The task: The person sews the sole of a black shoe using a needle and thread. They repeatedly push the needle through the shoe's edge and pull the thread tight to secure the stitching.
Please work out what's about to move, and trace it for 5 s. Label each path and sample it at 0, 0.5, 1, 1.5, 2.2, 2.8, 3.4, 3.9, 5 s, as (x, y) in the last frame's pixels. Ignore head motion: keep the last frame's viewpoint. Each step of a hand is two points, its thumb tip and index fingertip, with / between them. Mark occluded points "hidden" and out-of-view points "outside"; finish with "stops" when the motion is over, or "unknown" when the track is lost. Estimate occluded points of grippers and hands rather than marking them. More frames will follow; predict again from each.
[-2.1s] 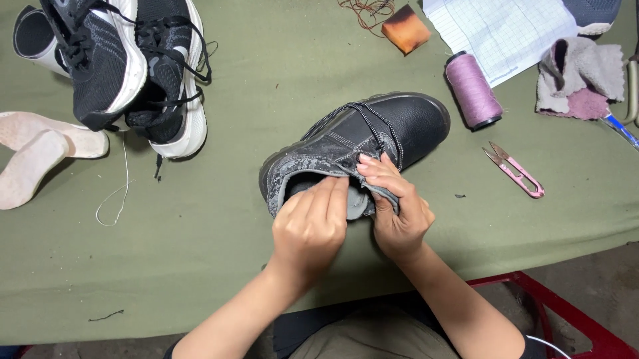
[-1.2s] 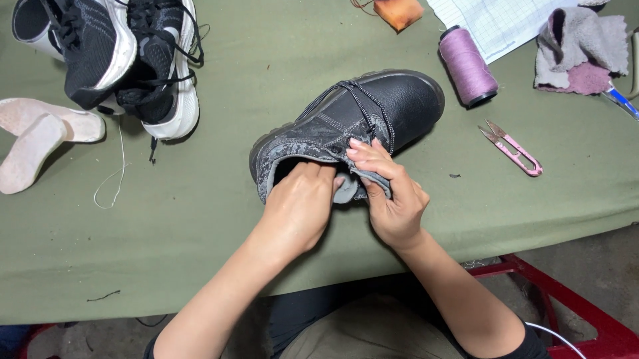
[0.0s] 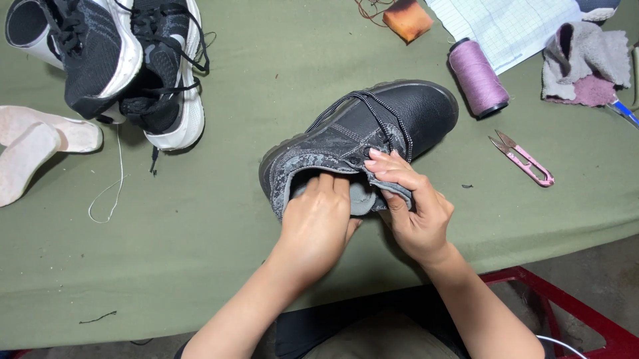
black leather work shoe: (359, 143) (363, 139) (359, 139) (360, 143) (359, 146) (357, 141) (358, 154) (349, 147) (351, 156)
left hand: (354, 225)/(338, 184) (351, 223)/(340, 179) (334, 196)/(343, 170) (338, 209)/(344, 175) (338, 197)/(340, 178) (324, 194)/(337, 181) (338, 204)/(345, 191) (332, 198)/(338, 190) (352, 210)/(352, 206)
right hand: (382, 185)/(376, 175) (382, 181)/(377, 174) (393, 201)/(403, 180) (379, 213)/(389, 185) (378, 211)/(383, 188) (373, 207)/(377, 196) (380, 219)/(383, 200) (368, 215)/(386, 225) (387, 231)/(393, 225)

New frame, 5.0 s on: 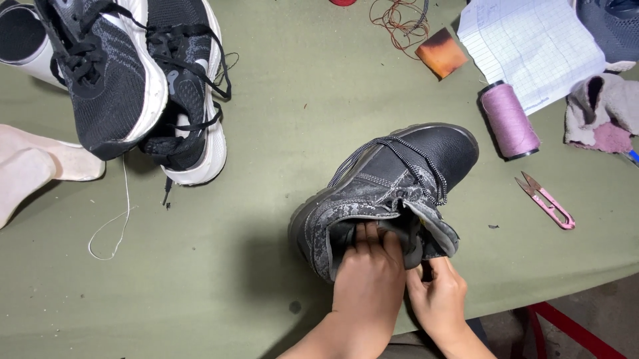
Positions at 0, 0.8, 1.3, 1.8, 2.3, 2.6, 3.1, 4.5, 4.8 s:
black leather work shoe: (386, 194) (385, 193) (384, 189) (382, 180) (388, 182) (388, 185) (394, 189) (384, 198) (384, 196)
black sewing thread: hidden hidden hidden hidden (373, 266) (381, 270) (384, 282) (377, 229) (379, 225)
left hand: (388, 251)/(388, 247) (382, 257)/(385, 250) (375, 247)/(379, 242) (368, 274)/(365, 233) (366, 260)/(359, 238) (382, 288)/(360, 240) (380, 317)/(365, 242) (378, 264)/(375, 238) (378, 265)/(378, 235)
right hand: (413, 265)/(418, 259) (416, 263)/(423, 288) (404, 260)/(417, 260) (369, 272)/(365, 263) (364, 283)/(356, 297) (395, 289)/(379, 306) (408, 317)/(392, 294) (411, 307)/(410, 342) (404, 316)/(402, 347)

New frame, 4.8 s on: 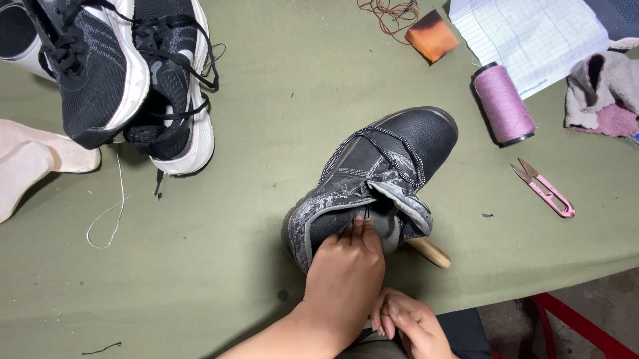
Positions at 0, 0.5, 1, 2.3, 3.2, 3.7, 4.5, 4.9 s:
black leather work shoe: (371, 182) (374, 179) (372, 180) (371, 184) (377, 162) (373, 154) (377, 159) (382, 165)
wooden-handled stitching awl: (425, 249) (417, 241) (412, 245) (408, 265) (378, 225) (380, 226) (384, 229) (391, 231)
black sewing thread: (366, 212) (368, 211) (390, 256) hidden (353, 221) (354, 214) (359, 221) (366, 230)
left hand: (365, 252)/(365, 222) (360, 245)/(366, 234) (362, 249)/(368, 250) (359, 236)/(363, 256) (348, 180)/(335, 200) (348, 175)/(332, 189) (336, 184)/(338, 192) (325, 189)/(342, 195)
right hand: (390, 303)/(389, 334) (412, 253)/(427, 240) (411, 256)/(418, 247) (400, 267)/(413, 265) (374, 222)/(362, 228) (374, 226)/(378, 234) (378, 234)/(389, 242) (384, 238)/(397, 242)

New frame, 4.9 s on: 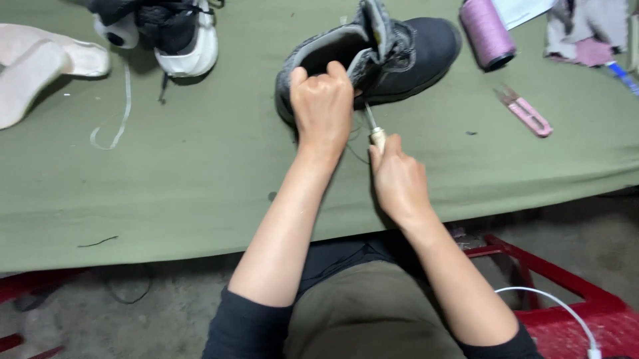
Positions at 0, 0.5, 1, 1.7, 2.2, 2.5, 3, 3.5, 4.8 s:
black leather work shoe: (371, 62) (374, 68) (378, 67) (381, 67) (350, 46) (357, 39) (365, 28) (364, 26) (365, 43)
wooden-handled stitching awl: (377, 138) (382, 140) (389, 140) (393, 142) (430, 165) (452, 147) (490, 120) (484, 118) (484, 118)
black sewing thread: (355, 145) (359, 136) (365, 123) (370, 124) (391, 105) (395, 98) (394, 75) (369, 68) (389, 103)
left hand: (317, 87)/(333, 93) (318, 80)/(334, 82) (326, 77)/(342, 81) (329, 79)/(343, 81) (337, 54)/(349, 60) (362, 90)/(345, 72) (346, 58)/(344, 63) (339, 49)/(337, 60) (344, 51)/(326, 64)
right hand: (371, 149)/(384, 157) (376, 148)/(387, 158) (391, 138)/(385, 158) (389, 153)/(400, 163) (420, 181)/(442, 187) (460, 152)/(465, 142) (412, 104)/(418, 91) (378, 86)/(383, 86) (408, 122)/(398, 142)

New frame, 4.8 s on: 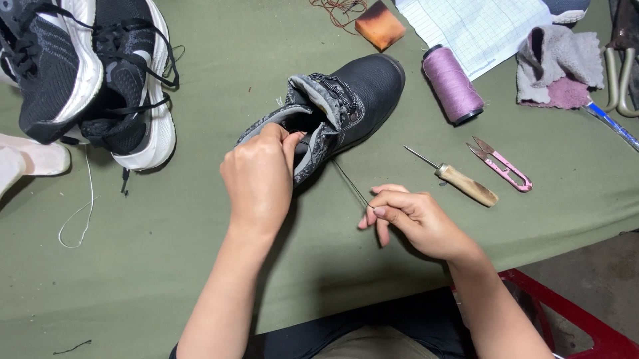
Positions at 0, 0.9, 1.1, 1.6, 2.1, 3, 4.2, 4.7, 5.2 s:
black leather work shoe: (324, 115) (323, 133) (323, 133) (323, 133) (323, 133) (323, 133) (323, 133) (323, 133) (319, 125)
wooden-handled stitching awl: (457, 179) (457, 179) (457, 179) (457, 179) (457, 179) (457, 179) (457, 179) (457, 179) (444, 174)
black sewing thread: (351, 184) (373, 214) (369, 212) (351, 213) (362, 211) (317, 245) (321, 238) (324, 231) (324, 236)
left hand: (300, 135)/(283, 149) (281, 125)/(273, 141) (239, 126)/(247, 138) (140, 194)/(170, 192) (150, 221)/(166, 218) (209, 311)/(228, 303) (105, 274)/(111, 290) (112, 157)/(110, 160) (305, 189)/(288, 159)
right hand: (373, 207)/(365, 227) (422, 277)/(399, 279) (415, 260)/(390, 267) (389, 265)/(368, 271) (409, 253)/(383, 259) (297, 341)/outside (301, 354)/outside (325, 334)/(333, 343) (436, 186)/(439, 167)

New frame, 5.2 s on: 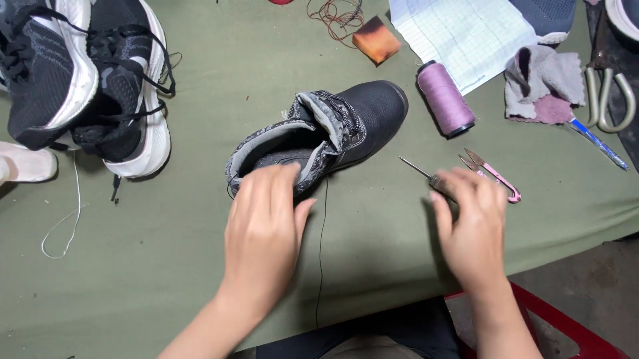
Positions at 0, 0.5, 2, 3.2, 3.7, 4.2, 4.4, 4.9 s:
black leather work shoe: (319, 136) (321, 131) (320, 131) (326, 136) (324, 136) (320, 133) (319, 132) (304, 121)
wooden-handled stitching awl: (439, 184) (445, 185) (366, 216) (361, 195) (358, 200) (396, 241) (382, 229) (374, 200)
black sewing thread: (321, 244) (321, 244) (321, 244) (327, 243) (327, 235) (367, 241) stops
left hand: (308, 200)/(292, 170) (317, 202)/(309, 149) (313, 191)/(306, 162) (330, 154)/(327, 155) (314, 159)/(318, 152) (327, 200)/(314, 169) (320, 180)/(299, 156) (283, 131)/(261, 117)
right hand: (434, 198)/(436, 179) (437, 188)/(447, 175) (361, 218)/(366, 206) (345, 198)/(344, 198) (340, 207)/(341, 207) (390, 246)/(387, 221) (380, 232)/(371, 210) (375, 207)/(363, 184)

